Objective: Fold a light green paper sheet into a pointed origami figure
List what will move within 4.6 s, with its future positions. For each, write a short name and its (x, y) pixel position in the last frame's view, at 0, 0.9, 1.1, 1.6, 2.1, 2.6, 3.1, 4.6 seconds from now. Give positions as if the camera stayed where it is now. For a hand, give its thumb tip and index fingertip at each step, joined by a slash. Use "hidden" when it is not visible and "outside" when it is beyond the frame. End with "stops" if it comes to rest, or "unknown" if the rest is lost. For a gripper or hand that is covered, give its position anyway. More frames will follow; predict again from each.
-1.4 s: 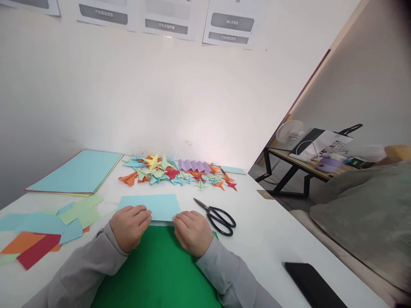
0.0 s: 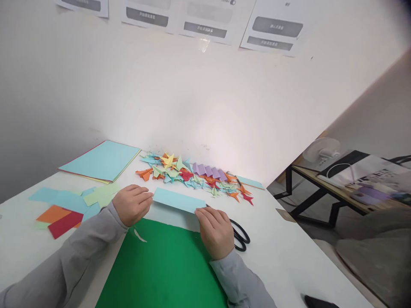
light blue-green paper sheet: (179, 202) (173, 208) (170, 208) (158, 197) (164, 207) (177, 206) (185, 200) (184, 192)
left hand: (149, 201)/(152, 200) (172, 227)/(175, 228) (171, 228)/(173, 228) (153, 207)/(159, 205) (170, 228)/(175, 228) (160, 216)/(164, 216) (146, 198)/(151, 197) (141, 193)/(147, 179)
right hand: (205, 216)/(195, 212) (178, 229)/(174, 229) (178, 231)/(177, 231) (203, 212)/(202, 218) (179, 225)/(173, 224) (192, 218)/(185, 216) (205, 212)/(198, 209) (219, 207)/(212, 200)

